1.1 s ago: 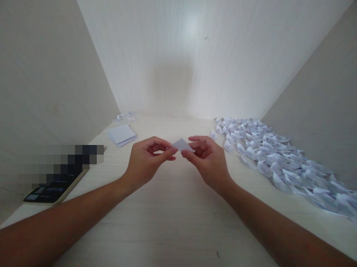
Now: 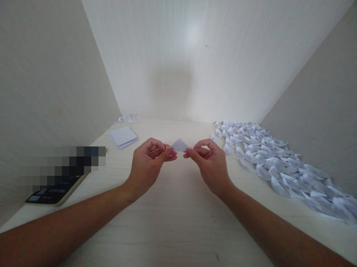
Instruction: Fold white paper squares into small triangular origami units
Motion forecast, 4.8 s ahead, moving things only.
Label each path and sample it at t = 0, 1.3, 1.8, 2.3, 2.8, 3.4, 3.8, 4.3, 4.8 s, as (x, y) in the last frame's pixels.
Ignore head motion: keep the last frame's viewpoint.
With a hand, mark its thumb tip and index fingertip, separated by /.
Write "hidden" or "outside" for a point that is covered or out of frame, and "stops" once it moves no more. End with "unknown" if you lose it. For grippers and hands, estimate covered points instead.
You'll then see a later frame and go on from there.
folded white paper piece: (180, 145) (180, 146) (182, 147) (180, 147) (185, 152) (180, 150) stops
left hand: (177, 147)/(165, 150) (178, 150)/(169, 143) (179, 147)/(173, 144) (176, 144)/(174, 149) (183, 153)/(182, 157) (178, 149)/(176, 155) (177, 145)/(173, 152) (181, 150)/(178, 155) (181, 151)/(181, 150)
right hand: (186, 147)/(195, 147) (184, 150)/(185, 152) (185, 152)/(186, 154) (184, 153)/(185, 158) (180, 155)/(185, 165) (178, 156)/(179, 159) (183, 150)/(186, 153) (182, 154)/(182, 161) (183, 154)/(184, 162)

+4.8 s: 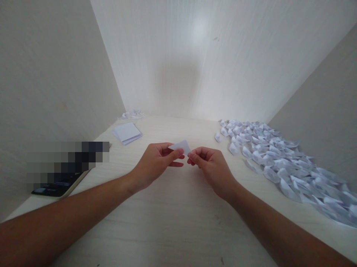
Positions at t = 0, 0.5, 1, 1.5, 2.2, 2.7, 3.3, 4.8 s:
folded white paper piece: (182, 147) (185, 152) (183, 153) (181, 156) (182, 153) (181, 151) (182, 141) (183, 140)
left hand: (186, 149)/(185, 148) (181, 151)/(184, 150) (182, 151)/(181, 148) (184, 154)/(182, 143) (185, 157)/(185, 146) (183, 152)/(181, 148) (176, 143)/(174, 140) (178, 146)/(177, 141)
right hand: (187, 152)/(188, 161) (191, 149)/(190, 154) (187, 153)/(186, 158) (182, 156)/(180, 157) (183, 156)/(181, 153) (185, 150)/(182, 150) (190, 143)/(189, 139) (188, 143)/(187, 140)

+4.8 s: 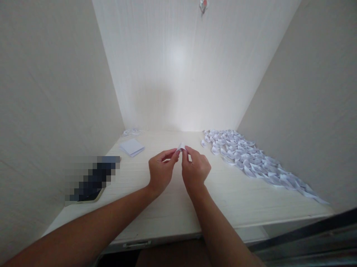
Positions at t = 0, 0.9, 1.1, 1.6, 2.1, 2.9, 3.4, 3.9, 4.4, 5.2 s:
folded white paper piece: (182, 147) (182, 151) (179, 154) (181, 157) (186, 157) (187, 157) stops
left hand: (179, 150)/(177, 148) (183, 154)/(179, 143) (186, 159)/(182, 154) (189, 161)/(184, 155) (188, 158)/(182, 152) (187, 161)/(185, 154) (188, 163)/(187, 154) (189, 160)/(186, 153) (187, 160)/(185, 155) (187, 157)/(184, 157)
right hand: (185, 148)/(184, 147) (185, 149)/(186, 150) (183, 154)/(184, 153) (185, 156)/(186, 159) (188, 154)/(190, 159) (188, 161)/(187, 156) (188, 164)/(188, 157) (190, 157)/(190, 159) (190, 158)/(190, 157) (191, 156)/(194, 156)

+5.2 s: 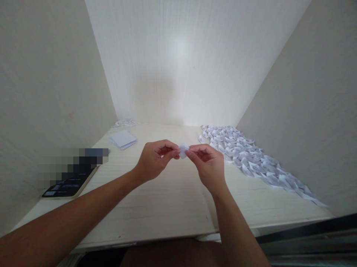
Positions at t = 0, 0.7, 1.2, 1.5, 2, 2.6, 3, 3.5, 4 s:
left hand: (181, 152)/(178, 152) (183, 151)/(179, 147) (184, 149)/(179, 147) (183, 150)/(177, 148) (183, 150)/(179, 147) (183, 149)/(179, 146) (184, 152)/(177, 149) (182, 156)/(183, 155) (181, 162)/(185, 153)
right hand: (185, 151)/(189, 151) (185, 152)/(188, 150) (185, 151)/(190, 149) (191, 147)/(189, 149) (187, 150)/(188, 148) (183, 153)/(186, 149) (181, 155)/(183, 151) (185, 155)/(187, 155) (183, 159)/(183, 153)

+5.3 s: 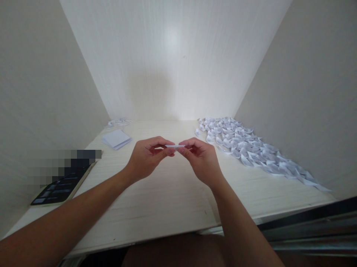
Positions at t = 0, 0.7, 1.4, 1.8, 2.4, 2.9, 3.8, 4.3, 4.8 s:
left hand: (177, 150)/(175, 147) (177, 149)/(176, 147) (179, 152)/(175, 145) (179, 152)/(175, 147) (177, 154)/(174, 149) (178, 150)/(174, 151) (174, 149)/(176, 147) (171, 144)/(172, 142) (171, 146)/(172, 143)
right hand: (177, 147)/(178, 147) (176, 148)/(176, 148) (177, 147)/(178, 146) (176, 149)/(177, 148) (176, 152)/(177, 154) (176, 151)/(176, 154) (179, 152)/(178, 147) stops

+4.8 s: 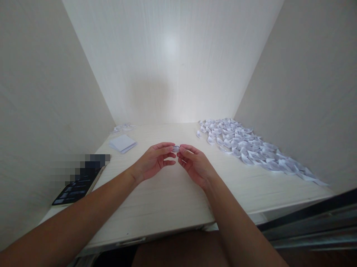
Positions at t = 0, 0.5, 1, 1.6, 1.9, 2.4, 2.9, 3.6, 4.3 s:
folded white paper piece: (176, 149) (175, 150) (176, 157) (177, 159) (177, 158) (176, 157) (174, 154) (175, 156) (174, 160)
left hand: (174, 148)/(175, 145) (173, 150)/(174, 145) (174, 160)/(175, 156) (176, 162)/(176, 157) (179, 160)/(176, 156) (182, 157)/(176, 155) (177, 153)/(174, 149) (175, 155)/(169, 163) (174, 162)/(170, 169)
right hand: (180, 148)/(181, 147) (179, 150)/(180, 147) (177, 160)/(177, 156) (178, 163)/(178, 159) (178, 160)/(177, 158) (178, 155)/(177, 156) (175, 153)/(173, 153) (177, 156)/(173, 153) (177, 160)/(174, 157)

